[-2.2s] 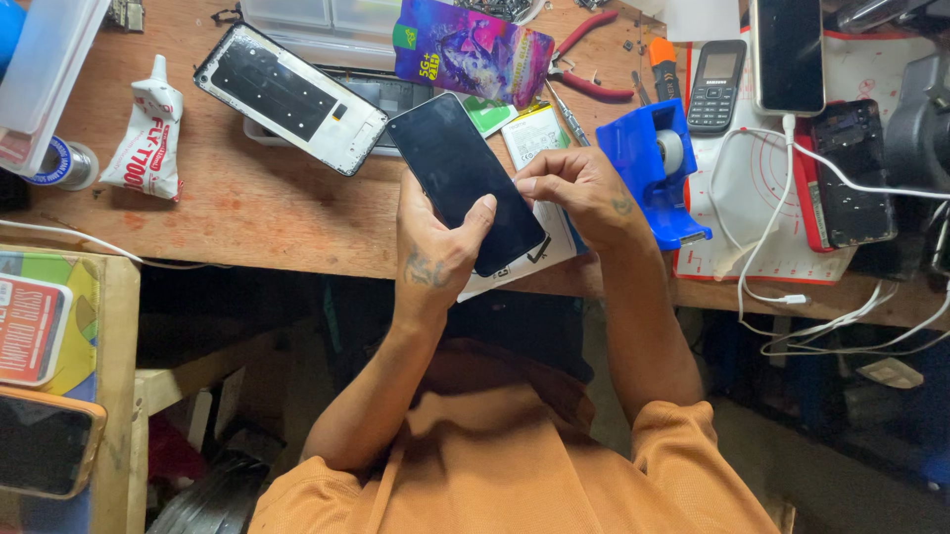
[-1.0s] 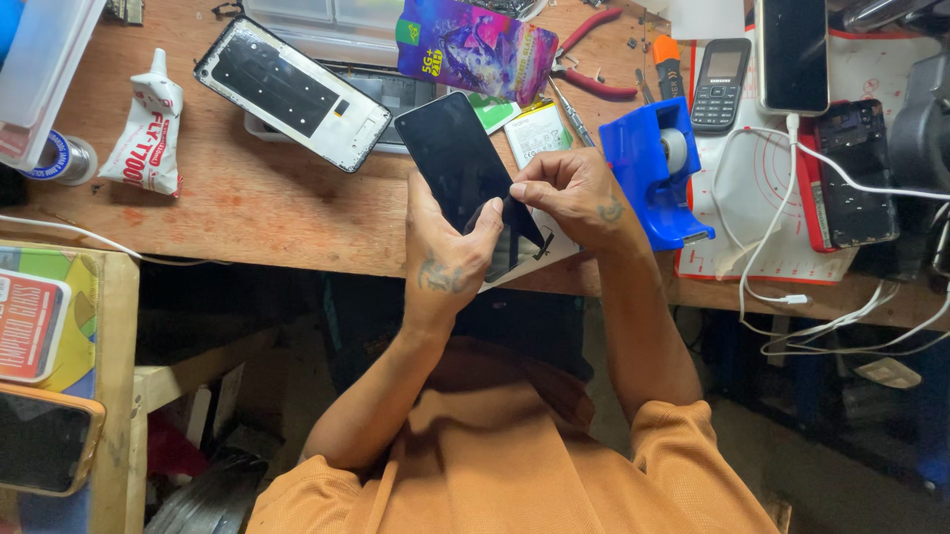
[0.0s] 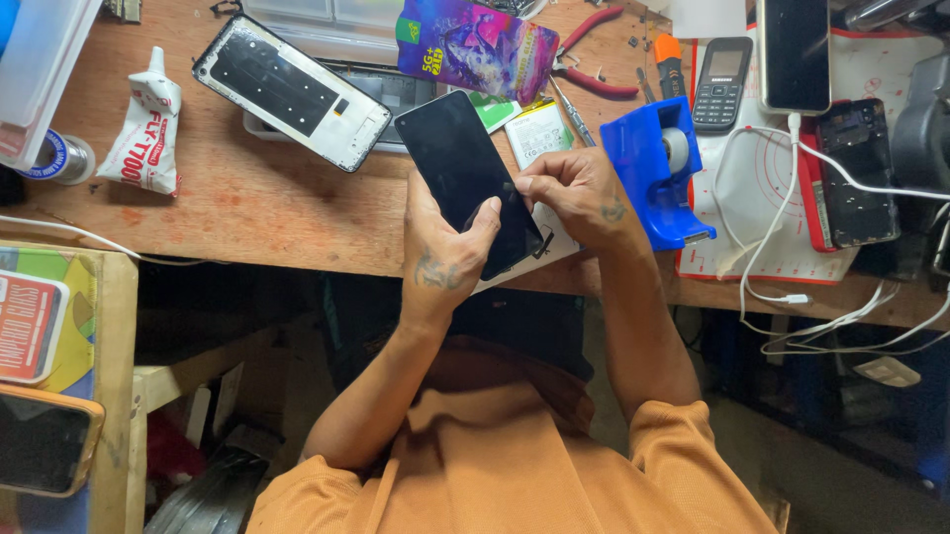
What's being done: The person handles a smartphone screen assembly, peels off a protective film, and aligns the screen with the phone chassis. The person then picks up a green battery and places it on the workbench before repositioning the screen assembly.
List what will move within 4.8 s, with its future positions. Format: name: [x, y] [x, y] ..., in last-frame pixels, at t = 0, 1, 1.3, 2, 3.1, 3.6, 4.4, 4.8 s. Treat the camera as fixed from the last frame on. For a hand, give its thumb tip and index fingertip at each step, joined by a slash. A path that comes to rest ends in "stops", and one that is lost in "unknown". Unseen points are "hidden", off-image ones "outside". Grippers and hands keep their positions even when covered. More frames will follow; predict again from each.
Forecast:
phone screen assembly with green backing: [468, 184] [468, 184] [470, 186] [469, 186] [470, 184] [453, 163] [466, 156] [470, 156]
left hand: [495, 200]/[466, 158] [498, 203]/[469, 158] [498, 203]/[467, 154] [497, 201]/[469, 156] [495, 198]/[466, 148] [480, 179]/[450, 135] [475, 162]/[465, 122] [479, 163]/[469, 126]
right hand: [522, 182]/[524, 196] [514, 185]/[516, 188] [517, 184]/[520, 191] [516, 189]/[518, 190] [545, 155]/[543, 160] [533, 221]/[528, 174] [508, 236]/[502, 139] [508, 235]/[500, 144]

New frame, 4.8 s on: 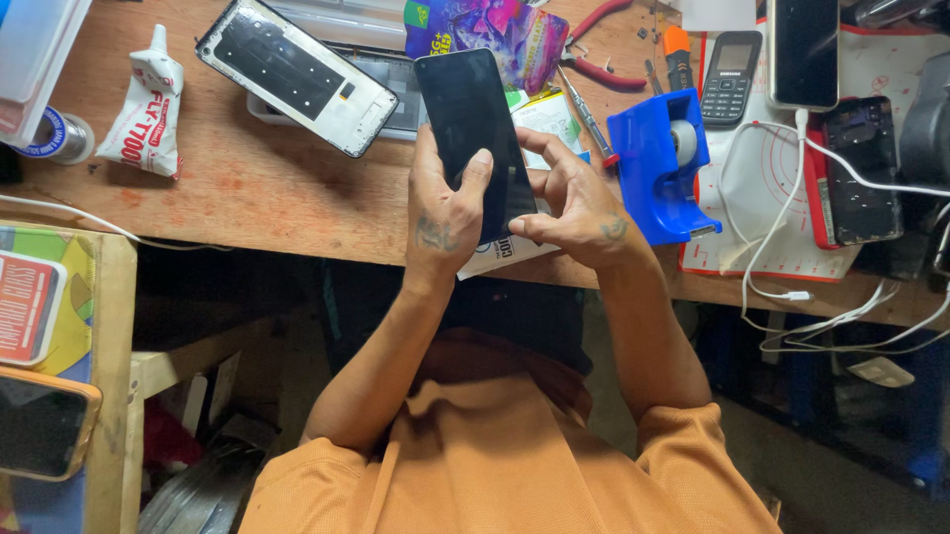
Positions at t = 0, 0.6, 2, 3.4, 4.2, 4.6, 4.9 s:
phone screen assembly with green backing: [475, 145] [474, 146] [503, 130] [513, 126] stops
left hand: [485, 153]/[474, 115] [484, 151]/[476, 113] [460, 165]/[475, 171] [476, 212]/[478, 226] [481, 209]/[482, 226] [466, 195]/[484, 220] [457, 175]/[486, 205]
right hand: [512, 227]/[505, 135] [521, 210]/[500, 137] [513, 200]/[519, 140] [514, 199]/[525, 141] [517, 200]/[528, 145] stops

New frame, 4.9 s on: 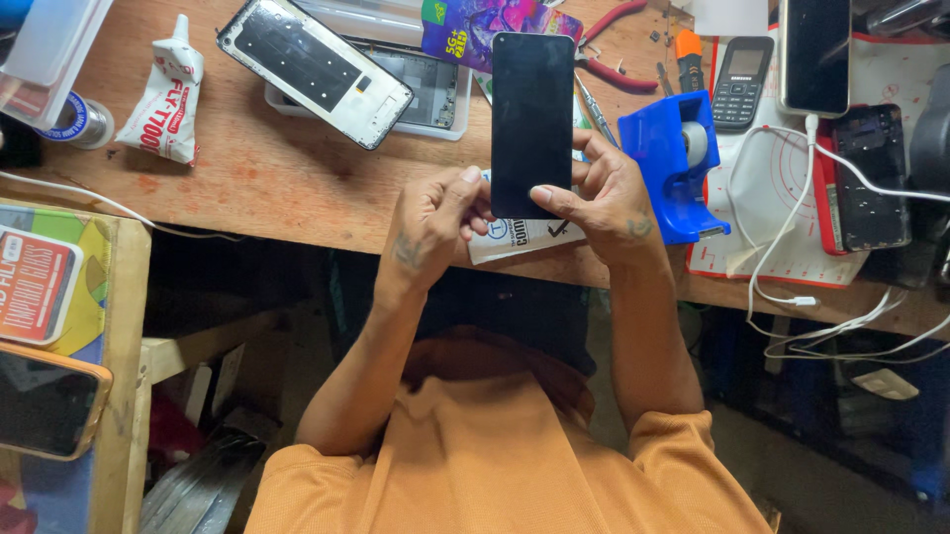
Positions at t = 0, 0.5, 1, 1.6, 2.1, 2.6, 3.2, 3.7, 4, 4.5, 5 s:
phone screen assembly with green backing: [531, 126] [512, 120] [508, 119] [500, 123] [502, 120] [499, 121] [497, 121] [581, 133] [599, 171] [570, 192] [527, 192]
left hand: [470, 169]/[498, 200] [512, 183]/[512, 186] [515, 181]/[509, 192] [505, 176]/[504, 183] [507, 177]/[504, 188] [506, 175]/[505, 182] [502, 175]/[501, 184] [521, 193]/[529, 164] [549, 232]/[532, 192] [519, 215]/[476, 153] [471, 200]/[445, 150]
right hand: [534, 194]/[542, 138] [566, 164]/[559, 136] [545, 208]/[558, 204] [568, 181]/[555, 192] [549, 197]/[553, 202] [553, 192]/[550, 196] [590, 154]/[580, 171] [537, 206]/[600, 116] [547, 200]/[604, 123] [544, 239]/[588, 135] [555, 240]/[601, 141]

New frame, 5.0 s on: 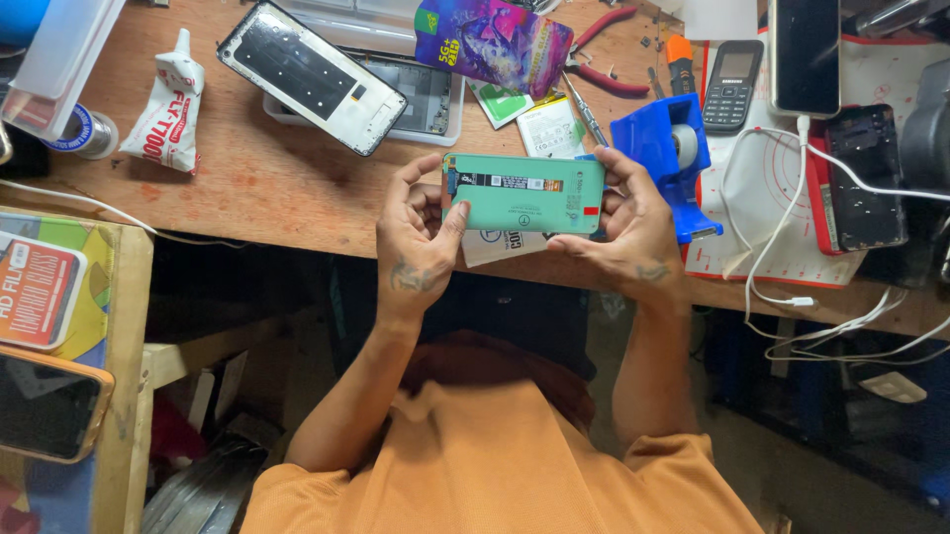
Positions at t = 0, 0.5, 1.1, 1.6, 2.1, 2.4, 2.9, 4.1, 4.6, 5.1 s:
phone screen assembly with green backing: [522, 194] [532, 203] [522, 201] [510, 202] [515, 205] [511, 207] [511, 206] [488, 229] [514, 208] [581, 172]
white and blue Combo LCD packet: [514, 242] [514, 242] [514, 242] [514, 242] [514, 242] [514, 242] [514, 242] [551, 187] [552, 161] [552, 161]
left hand: [468, 203]/[442, 154] [470, 194]/[458, 161] [448, 172]/[449, 177] [440, 173]/[441, 175] [439, 188]/[442, 175] [465, 200]/[441, 173] [458, 183]/[435, 161] [470, 161]/[452, 134] [475, 168]/[459, 146] [541, 254]/[495, 215]
right hand: [550, 241]/[594, 144] [556, 251]/[588, 164] [549, 254]/[580, 170] [464, 184]/[443, 131] [451, 180]/[431, 138] [454, 181]/[439, 125] [515, 234]/[528, 159] [539, 200]/[571, 166] [513, 271]/[557, 172] [568, 232]/[617, 145]

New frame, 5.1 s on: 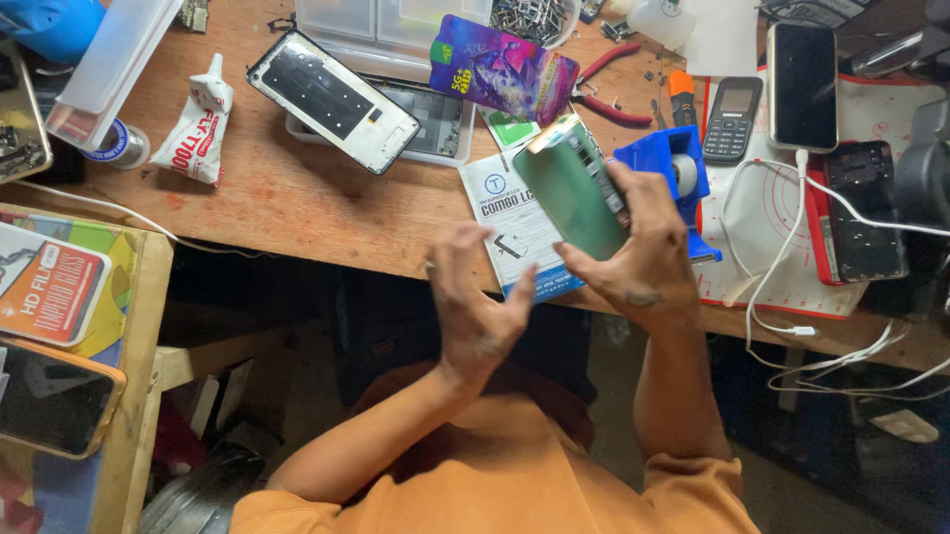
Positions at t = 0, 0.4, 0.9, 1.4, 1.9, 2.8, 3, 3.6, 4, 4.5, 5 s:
phone screen assembly with green backing: [576, 188] [587, 184] [560, 203] [516, 231] [513, 229] [523, 238] stops
white and blue Combo LCD packet: [518, 225] [540, 261] [517, 250] [507, 275] stops
left hand: [536, 266]/[492, 227] [489, 317]/[526, 289] [507, 287]/[486, 241] [495, 242]/[470, 174] [442, 212]/[425, 188] [443, 217]/[441, 230] [452, 244]/[446, 245] [446, 252]/[440, 255] stops
right hand: [563, 246]/[610, 164] [568, 242]/[615, 151] [562, 260]/[583, 167] [545, 272]/[522, 195] [523, 271]/[523, 191] [454, 233]/[443, 196] [453, 238]/[440, 199] [447, 240]/[438, 197] [448, 244]/[438, 199] stops

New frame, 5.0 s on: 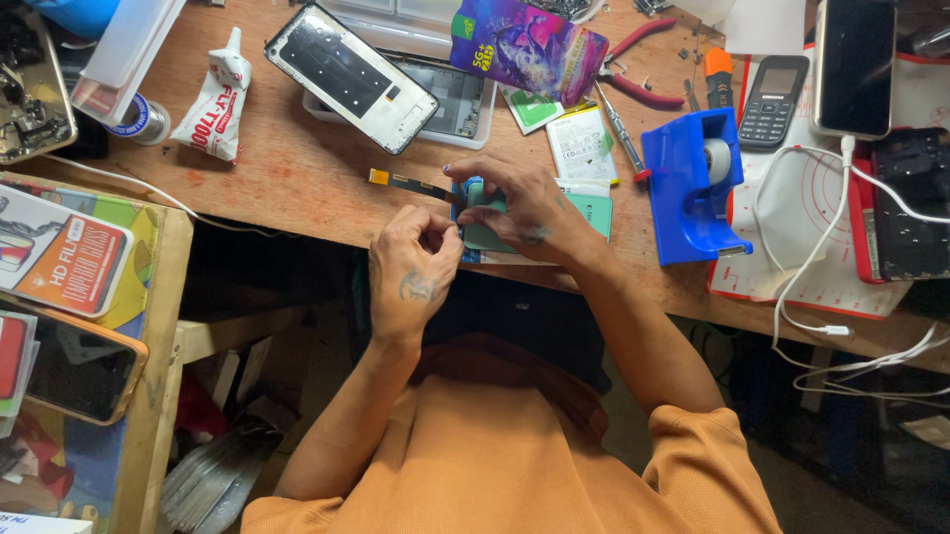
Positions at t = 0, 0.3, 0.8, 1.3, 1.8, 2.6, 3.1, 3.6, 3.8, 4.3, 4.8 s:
left hand: [455, 227]/[449, 235] [453, 230]/[449, 234] [452, 229]/[447, 234] [454, 227]/[449, 232] [453, 227]/[442, 218] [456, 212]/[443, 214] [455, 213]/[442, 215] [457, 214]/[446, 204] stops
right hand: [459, 223]/[448, 168] [459, 223]/[448, 168] [459, 224]/[448, 167] [460, 222]/[448, 166] [460, 214]/[450, 162] [467, 220]/[453, 170] [508, 169]/[507, 133] [576, 139]/[575, 120] [603, 149]/[584, 114] [549, 174]/[556, 155] [581, 159]/[593, 122]

